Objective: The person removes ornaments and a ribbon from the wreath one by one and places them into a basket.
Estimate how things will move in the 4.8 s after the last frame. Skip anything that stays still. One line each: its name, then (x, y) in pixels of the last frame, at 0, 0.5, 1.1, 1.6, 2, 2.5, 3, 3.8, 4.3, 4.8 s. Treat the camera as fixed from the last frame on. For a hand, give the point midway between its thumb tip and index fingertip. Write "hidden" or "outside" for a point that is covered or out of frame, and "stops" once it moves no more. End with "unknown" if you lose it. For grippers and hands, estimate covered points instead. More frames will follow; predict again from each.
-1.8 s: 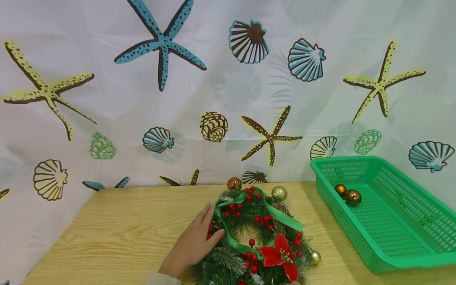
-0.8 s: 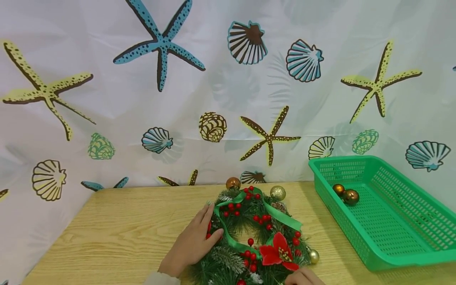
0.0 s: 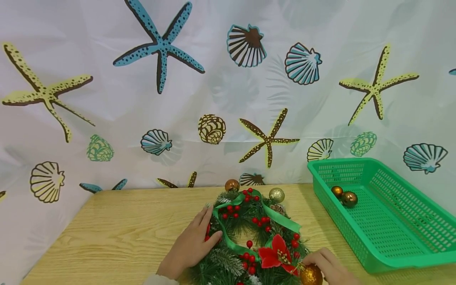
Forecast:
large orange glitter bauble: (311, 276) (330, 248) (349, 222) (361, 203) (369, 190) (369, 185) (369, 185) (359, 188) (356, 197) (353, 202)
right hand: (281, 260) (300, 238) (319, 215) (331, 197) (336, 187) (337, 181) (338, 182) (329, 187) (327, 196) (324, 199)

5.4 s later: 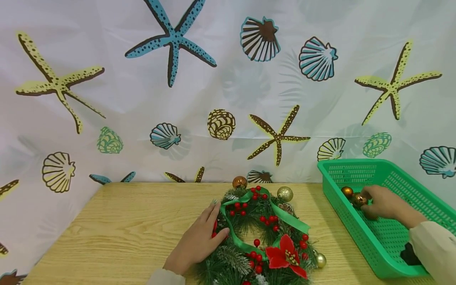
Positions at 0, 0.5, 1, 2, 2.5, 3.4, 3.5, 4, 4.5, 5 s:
right hand: (335, 198) (338, 194) (336, 188) (320, 194) (309, 211) (298, 234) (297, 235) (295, 240) (292, 246) (295, 248)

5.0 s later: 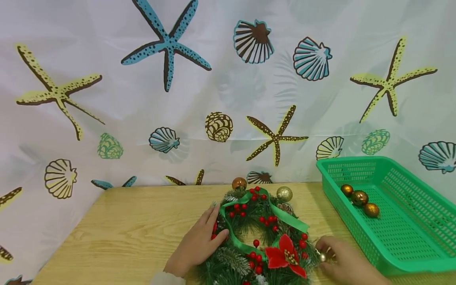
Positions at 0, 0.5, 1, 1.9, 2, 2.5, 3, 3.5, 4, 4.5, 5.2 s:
small shiny gold bauble: (323, 256) (326, 248) (333, 228) (368, 207) (370, 204) (378, 196) (379, 192) (380, 191) (379, 195) (375, 202) hidden
right hand: (295, 248) (299, 240) (306, 221) (336, 201) (338, 200) (344, 193) (347, 189) (348, 187) (348, 191) (344, 196) (345, 195)

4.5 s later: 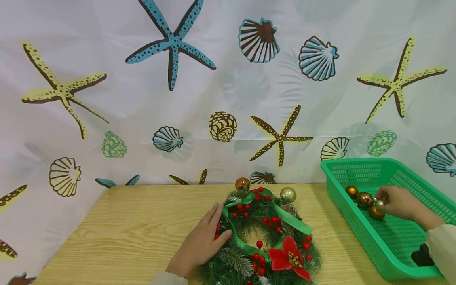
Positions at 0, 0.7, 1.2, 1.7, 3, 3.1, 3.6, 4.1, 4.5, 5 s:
right hand: (349, 198) (350, 197) (349, 194) (339, 186) (292, 181) (289, 181) (281, 185) (274, 186) (270, 186) (270, 190)

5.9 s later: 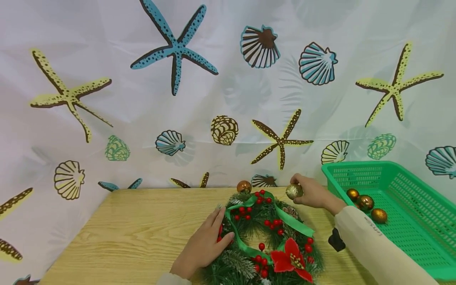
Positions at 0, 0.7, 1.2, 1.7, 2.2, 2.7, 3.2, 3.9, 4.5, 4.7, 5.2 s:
gold glitter bauble: (294, 192) (306, 185) (325, 183) (341, 177) (362, 181) (374, 189) (373, 199) (370, 204) (388, 227) (395, 236) (414, 259)
right hand: (273, 187) (283, 181) (299, 179) (311, 174) (331, 177) (342, 185) (342, 194) (339, 199) (340, 198) (338, 195) (331, 186)

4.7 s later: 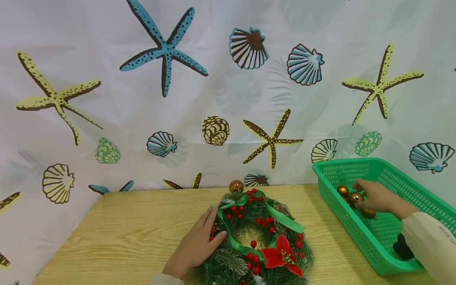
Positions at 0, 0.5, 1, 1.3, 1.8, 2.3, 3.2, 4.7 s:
gold glitter bauble: (381, 230) (399, 252) stops
shiny copper bauble: (237, 188) (237, 188) (237, 188) (237, 188) (237, 188) (237, 188) (237, 187) (246, 174)
right hand: (328, 192) (321, 184) (303, 176) (285, 175) (260, 170) (237, 168) (220, 180) (228, 170)

